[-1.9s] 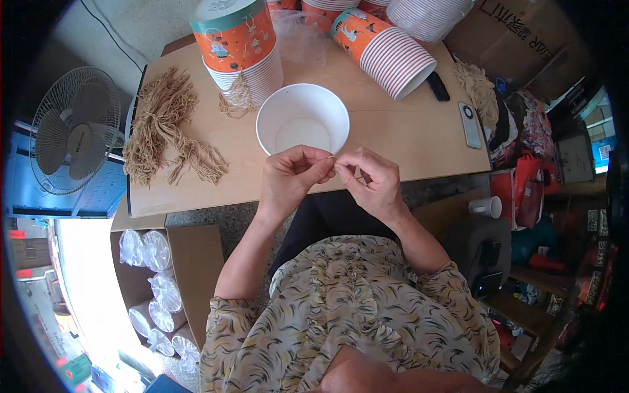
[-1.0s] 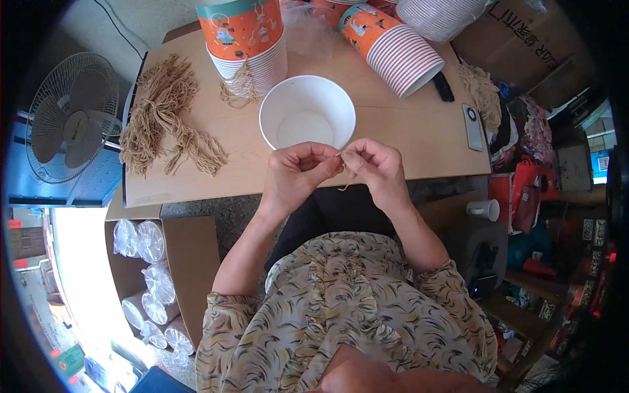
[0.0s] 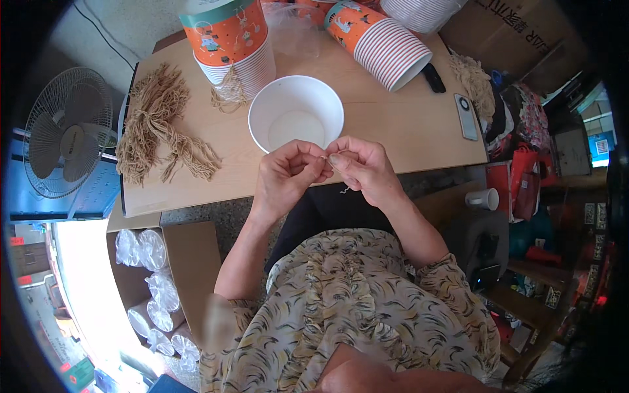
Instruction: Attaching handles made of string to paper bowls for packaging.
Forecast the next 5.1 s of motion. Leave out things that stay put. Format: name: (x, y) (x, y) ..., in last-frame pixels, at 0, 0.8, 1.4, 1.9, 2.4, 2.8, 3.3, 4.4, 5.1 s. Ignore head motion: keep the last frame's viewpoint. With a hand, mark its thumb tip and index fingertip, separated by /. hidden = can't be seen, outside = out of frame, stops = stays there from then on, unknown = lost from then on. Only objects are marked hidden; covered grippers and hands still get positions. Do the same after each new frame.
tan string handle: (327, 159) (329, 163) (331, 165) (336, 164) (334, 157) (340, 152) (354, 158) (369, 117) (306, 161)
left hand: (321, 159)/(324, 156) (321, 165)/(321, 162) (323, 165)/(323, 162) (330, 167)/(336, 163) (322, 162)/(325, 148) (324, 161)/(328, 149) (341, 166)/(342, 159) (356, 175)/(352, 159) (343, 201)/(339, 199)
right hand: (334, 155)/(327, 154) (335, 162)/(333, 163) (336, 161)/(330, 160) (341, 155)/(337, 154) (344, 155)/(342, 155) (353, 145)/(349, 147) (363, 160)/(363, 161) (415, 131)/(405, 130) (343, 174)/(336, 162)

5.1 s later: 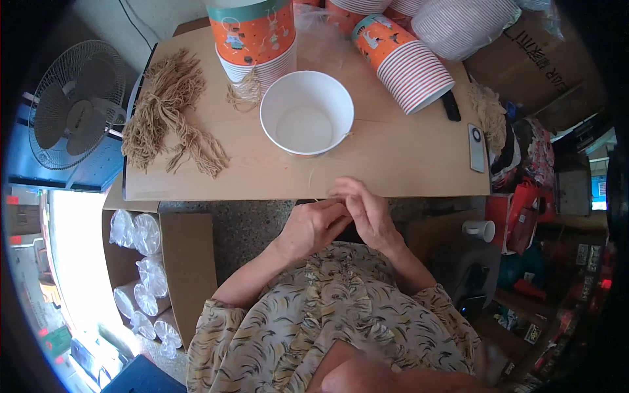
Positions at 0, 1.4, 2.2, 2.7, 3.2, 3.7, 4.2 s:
white-lined paper bowl: (307, 113) (307, 113) (311, 117) (298, 106) (295, 135) (304, 132) (310, 128)
tan string handle: (314, 177) (323, 200) (351, 64) (309, 101) (301, 130) (302, 127) (309, 130)
left hand: (345, 221)/(342, 218) (312, 210)/(310, 205) (307, 175)/(313, 157) (277, 157)/(282, 146) (286, 184)/(287, 173) (294, 184)/(300, 174) (297, 183)/(308, 171)
right hand: (350, 196)/(344, 181) (334, 192)/(332, 197) (329, 47)/(326, 48) (307, 127)/(311, 131) (318, 158)/(324, 162) (324, 163)/(330, 167) (324, 166)/(329, 165)

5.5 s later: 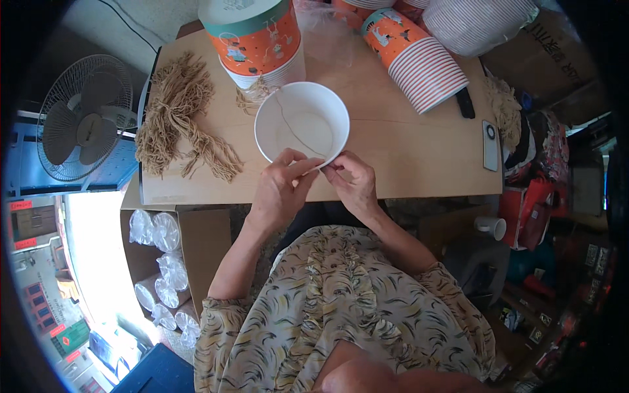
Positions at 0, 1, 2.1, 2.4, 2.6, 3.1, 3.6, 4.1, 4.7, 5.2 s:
tan string handle: (294, 132) (313, 151) (327, 149) (326, 155) (324, 156) (323, 154) (319, 153) (317, 154) (313, 153) (314, 149)
left hand: (313, 172)/(321, 161) (313, 157)/(312, 155) (313, 156)/(320, 159) (316, 164)/(320, 165) (312, 161)/(316, 163) (315, 165)/(315, 162) (314, 164)/(313, 160) (312, 164)/(309, 163) (308, 165)/(305, 159) (301, 157)/(302, 151)
right hand: (325, 170)/(326, 162) (337, 177)/(336, 172) (337, 148)/(340, 151) (338, 156)/(338, 156) (336, 157)/(336, 156) (325, 152)/(329, 156) (320, 150)/(320, 155) (314, 148)/(317, 153) (315, 152)/(319, 158) (321, 149)/(319, 153)

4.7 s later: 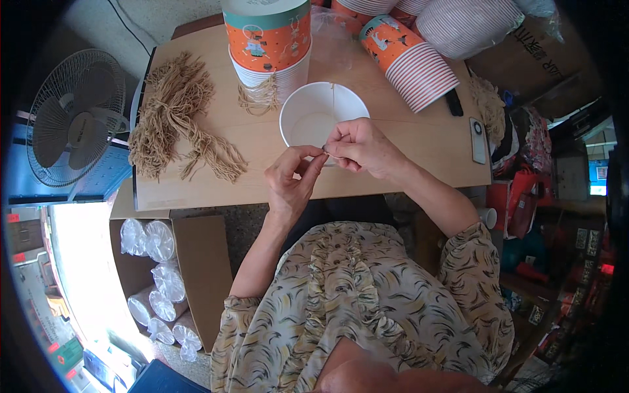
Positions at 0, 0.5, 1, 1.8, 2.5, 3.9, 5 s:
tan string handle: (326, 147) (327, 144) (330, 146) (338, 148) (346, 153) stops
left hand: (321, 159)/(318, 154) (314, 151)/(314, 146) (323, 150)/(325, 148) (333, 153)/(333, 151) (336, 158)/(340, 155) (338, 165)/(336, 161) (340, 161)/(339, 159)
right hand: (328, 146)/(332, 152) (334, 144)/(331, 147) (339, 155)/(336, 147) (344, 154)/(343, 152) (350, 141)/(346, 142) (348, 161)/(349, 163) (350, 155)/(349, 159)

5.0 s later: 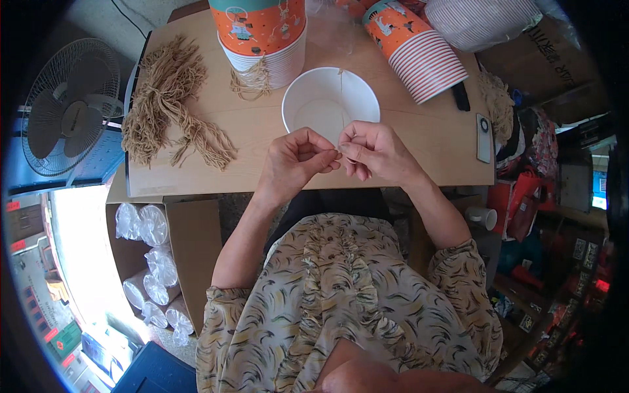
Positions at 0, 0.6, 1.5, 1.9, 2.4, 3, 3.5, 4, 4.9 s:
white-lined paper bowl: (330, 106) (330, 106) (330, 106) (330, 106) (330, 106) (330, 106) (330, 106) (330, 106) (347, 121)
tan string handle: (339, 146) (339, 145) (340, 143) (341, 143) (343, 143) (340, 142) (343, 142) (343, 138) (358, 104)
right hand: (342, 146)/(342, 151) (348, 140)/(341, 147) (346, 143)/(345, 149) (347, 142)/(347, 147) (347, 138)/(347, 144) (347, 139)/(343, 141) (347, 139)/(346, 144) (350, 135)/(350, 139) (368, 108)/(367, 108)

